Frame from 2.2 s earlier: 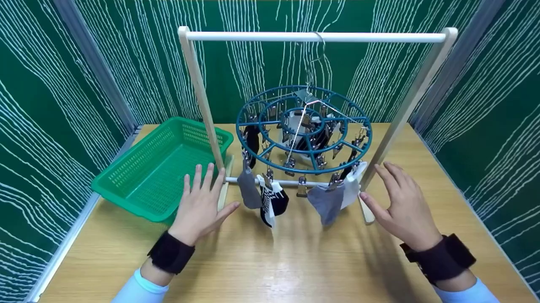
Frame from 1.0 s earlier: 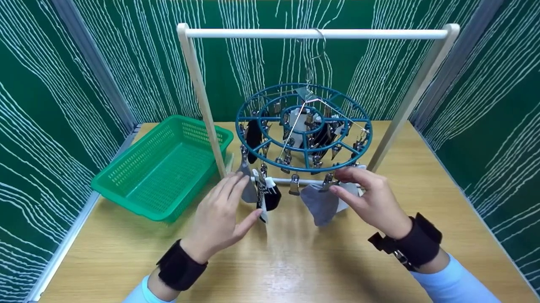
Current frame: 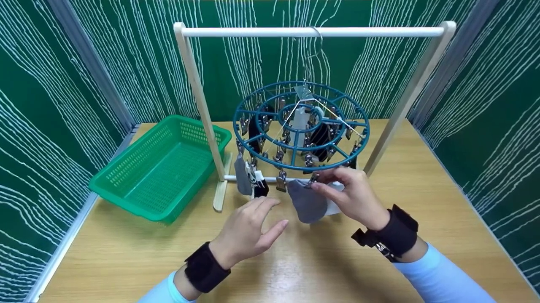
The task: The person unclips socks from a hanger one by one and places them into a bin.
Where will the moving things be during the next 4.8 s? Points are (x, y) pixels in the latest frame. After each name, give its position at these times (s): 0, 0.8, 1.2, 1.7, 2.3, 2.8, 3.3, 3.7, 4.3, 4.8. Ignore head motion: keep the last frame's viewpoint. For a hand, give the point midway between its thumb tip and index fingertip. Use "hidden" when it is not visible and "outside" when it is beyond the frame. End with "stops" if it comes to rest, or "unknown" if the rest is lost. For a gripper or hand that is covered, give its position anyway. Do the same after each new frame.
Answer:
gray sock: (307, 201) (297, 201) (297, 207) (297, 209) (296, 212) (291, 230) (279, 229) (248, 209) (199, 166) (178, 147)
left hand: (294, 210) (310, 209) (310, 205) (310, 210) (309, 215) (307, 227) (293, 227) (263, 205) (212, 160) (189, 143)
right hand: (325, 181) (315, 182) (313, 180) (314, 181) (317, 179) stops

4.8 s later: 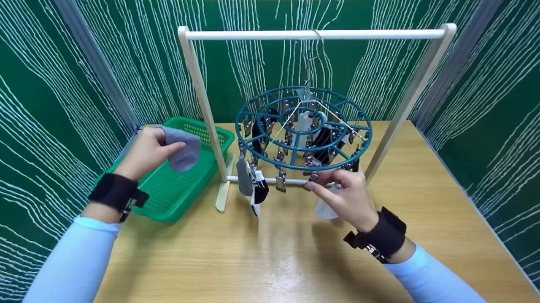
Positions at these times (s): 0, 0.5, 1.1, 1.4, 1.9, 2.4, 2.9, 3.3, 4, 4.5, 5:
gray sock: (181, 147) (170, 153) (167, 164) (164, 173) (174, 184) (185, 182) (175, 189) stops
left hand: (192, 144) (181, 147) (173, 159) (170, 166) (184, 174) (192, 188) (190, 161) (186, 127) (215, 113) (273, 148) (304, 165)

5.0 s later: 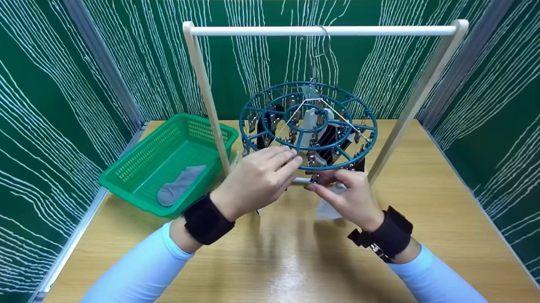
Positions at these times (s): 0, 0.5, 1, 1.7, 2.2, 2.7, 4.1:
left hand: (309, 164) (307, 159) (300, 157) (294, 155) (286, 152) (272, 143) (260, 134)
right hand: (325, 181) (322, 181) (333, 178) (371, 145) (373, 146) (364, 154) (318, 186)

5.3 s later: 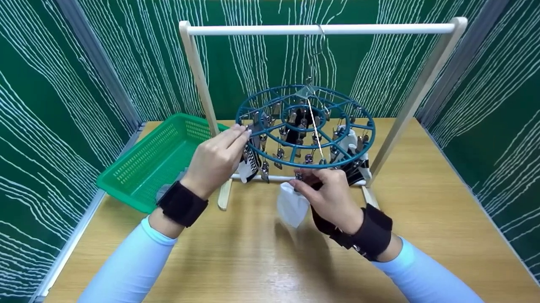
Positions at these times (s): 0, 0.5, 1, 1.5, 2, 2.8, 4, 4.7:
white sock: (292, 205) (292, 205) (292, 205) (290, 205) (286, 208) (273, 208) (192, 171) (173, 161)
left hand: (257, 134) (254, 159) (276, 186) (300, 204) (299, 203) (283, 203) (196, 156) (181, 147)
right hand: (303, 175) (304, 175) (305, 177) (305, 179) (306, 178) (309, 176) (309, 182) (312, 183)

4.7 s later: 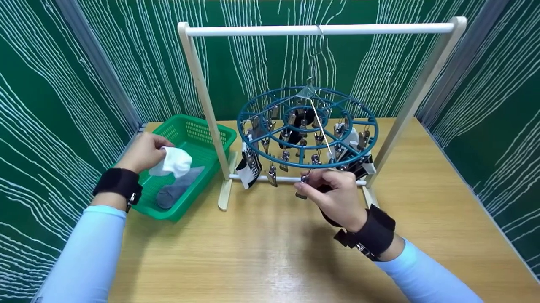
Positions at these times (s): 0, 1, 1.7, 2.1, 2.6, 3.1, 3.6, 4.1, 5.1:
white sock: (173, 162) (184, 180) (175, 187) (167, 192) stops
left hand: (181, 148) (185, 171) (192, 182) (192, 151) (203, 120) (256, 131) (299, 161) (294, 155) (285, 153)
right hand: (312, 184) (312, 183) (314, 184) (315, 184) (315, 183) (314, 179) (314, 178) (312, 176) (360, 152)

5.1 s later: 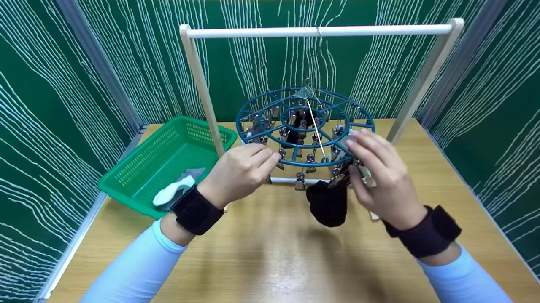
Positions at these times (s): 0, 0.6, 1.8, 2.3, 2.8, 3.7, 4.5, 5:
left hand: (285, 154) (280, 151) (264, 135) (285, 150) (285, 150) (285, 149) (285, 150) (279, 169)
right hand: (360, 152) (371, 143) (345, 162) (341, 163) (345, 168) (311, 180) (305, 174) (305, 174)

